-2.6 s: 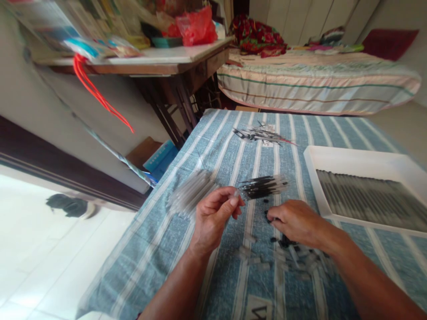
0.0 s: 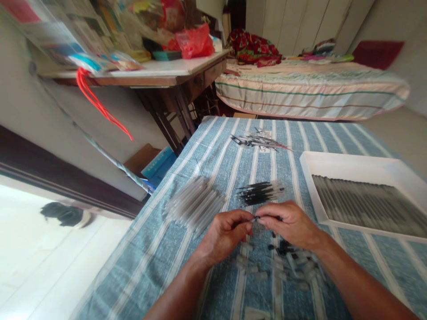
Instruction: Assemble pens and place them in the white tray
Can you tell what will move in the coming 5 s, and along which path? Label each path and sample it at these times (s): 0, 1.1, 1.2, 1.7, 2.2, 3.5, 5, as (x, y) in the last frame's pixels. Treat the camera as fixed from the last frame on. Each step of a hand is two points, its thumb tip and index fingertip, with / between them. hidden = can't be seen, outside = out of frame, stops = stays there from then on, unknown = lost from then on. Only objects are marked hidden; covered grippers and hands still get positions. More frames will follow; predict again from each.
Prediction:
translucent grey pen barrel: (252, 220) (251, 224) (253, 224) (253, 224) (254, 224) (230, 216) (229, 210)
small black pen end plug: (257, 217) hidden hidden hidden hidden (225, 194) (207, 192)
translucent pen cap: hidden hidden hidden hidden hidden (246, 247) (248, 225)
left hand: (254, 227)/(259, 225) (253, 230)/(257, 231) (253, 229)/(257, 230) (254, 231)/(259, 232) (254, 230)/(258, 231) (232, 202)/(226, 203) (220, 194)/(221, 200)
right hand: (259, 221)/(255, 221) (256, 221)/(265, 232) (255, 221)/(264, 232) (253, 221)/(267, 235) (254, 221)/(264, 231) (251, 251)/(255, 251) (249, 227)/(250, 235)

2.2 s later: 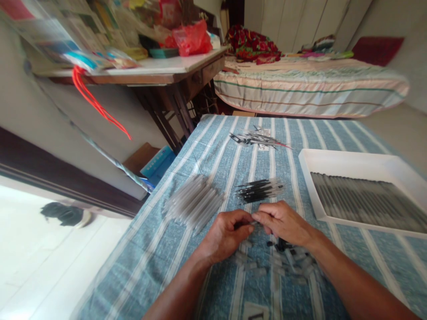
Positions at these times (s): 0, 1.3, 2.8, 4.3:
translucent grey pen barrel: (252, 221) (228, 213) (227, 207) (338, 184)
small black pen end plug: hidden (224, 191) (205, 191) (329, 164)
translucent pen cap: hidden (245, 244) (246, 222) hidden
left hand: (252, 227)/(256, 228) (231, 200)/(225, 201) (219, 192)/(220, 198) (244, 224)/(238, 232)
right hand: (252, 218)/(263, 228) (250, 248)/(254, 248) (247, 224)/(249, 232) (341, 188)/(341, 193)

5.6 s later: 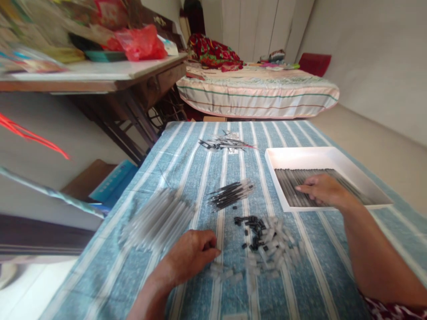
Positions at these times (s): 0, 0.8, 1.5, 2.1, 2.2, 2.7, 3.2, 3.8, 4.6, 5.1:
translucent grey pen barrel: hidden (185, 217) (182, 217) (200, 224) (202, 224) (204, 225) (208, 225) (201, 218) (214, 225) (218, 227)
left hand: (217, 250)/(218, 257) (187, 224)/(189, 223) (192, 228)/(195, 233) (204, 228)/(211, 222) (205, 228)/(212, 223) (206, 231)/(215, 227) (209, 233)/(217, 229) (206, 222)/(207, 216) (219, 233)/(220, 226) (221, 235)/(223, 230)
right hand: (297, 187)/(306, 194) (245, 208)/(244, 210) (248, 209)/(246, 211) (246, 205)/(246, 206) (246, 206)/(245, 206) (247, 204)/(246, 205) (246, 204)/(244, 206) (238, 212)/(237, 216) (229, 217)/(228, 213) (225, 221)/(226, 218)

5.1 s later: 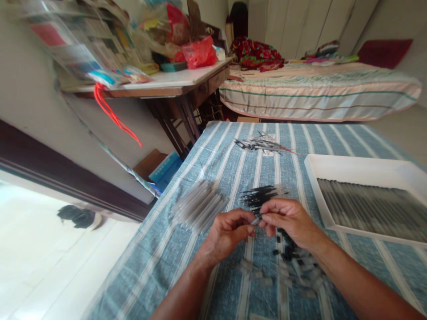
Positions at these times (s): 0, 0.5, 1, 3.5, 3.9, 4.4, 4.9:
translucent grey pen barrel: (254, 221) (254, 222) (256, 225) (252, 217) (252, 218) (231, 208) (230, 208)
small black pen end plug: (260, 216) (259, 218) hidden hidden hidden (233, 188) (222, 187)
left hand: (257, 230)/(258, 225) (256, 229)/(258, 228) (257, 233)/(259, 234) unknown
right hand: (262, 217)/(262, 215) (261, 221)/(261, 220) (260, 224)/(266, 232) (255, 217)/(268, 221) (258, 217)/(269, 223) (269, 218)/(273, 222) (250, 267)/(251, 266)

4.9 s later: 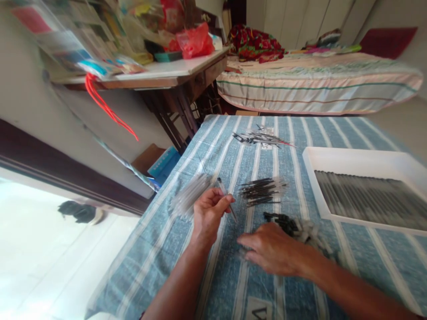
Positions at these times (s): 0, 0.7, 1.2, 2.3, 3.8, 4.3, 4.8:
translucent grey pen barrel: (228, 200) (223, 199) (230, 202) (236, 204) (343, 191) hidden hidden
small black pen end plug: (219, 180) (202, 184) (201, 187) (210, 191) hidden hidden hidden
translucent pen cap: (242, 250) (258, 215) (256, 213) (252, 212) hidden hidden hidden
left hand: (233, 196)/(227, 195) (223, 192)/(220, 194) (223, 193)/(219, 193) (232, 196)/(231, 199) (256, 210)/(254, 211) (249, 211)/(252, 214) (203, 186)/(196, 179)
right hand: (247, 255)/(248, 253) (257, 219)/(259, 217) (255, 216)/(259, 214) (253, 215)/(254, 218) (345, 191)/(346, 198) (344, 192)/(349, 202) (296, 198)/(294, 204)

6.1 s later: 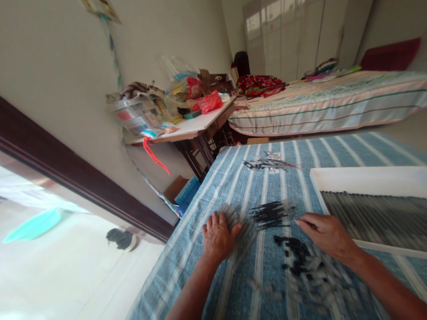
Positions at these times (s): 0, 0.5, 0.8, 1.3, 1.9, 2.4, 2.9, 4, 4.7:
translucent grey pen barrel: hidden hidden hidden (246, 229) (258, 234) (265, 217) (259, 220) (267, 231) (258, 219)
left hand: (238, 224)/(223, 214) (233, 223)/(227, 218) (255, 246)/(253, 247) (254, 246)/(255, 247) (258, 239)/(260, 241) (270, 219)/(270, 219) (262, 220)/(265, 214) (272, 234)/(278, 230) (258, 219)/(263, 210)
right hand: (297, 221)/(302, 232) (297, 221)/(303, 232) (294, 224)/(297, 231) (300, 245)/(299, 248) (313, 258)/(307, 256) (294, 227)/(294, 230) (300, 226)/(295, 227) (296, 217)/(296, 220) (286, 233)/(288, 236)

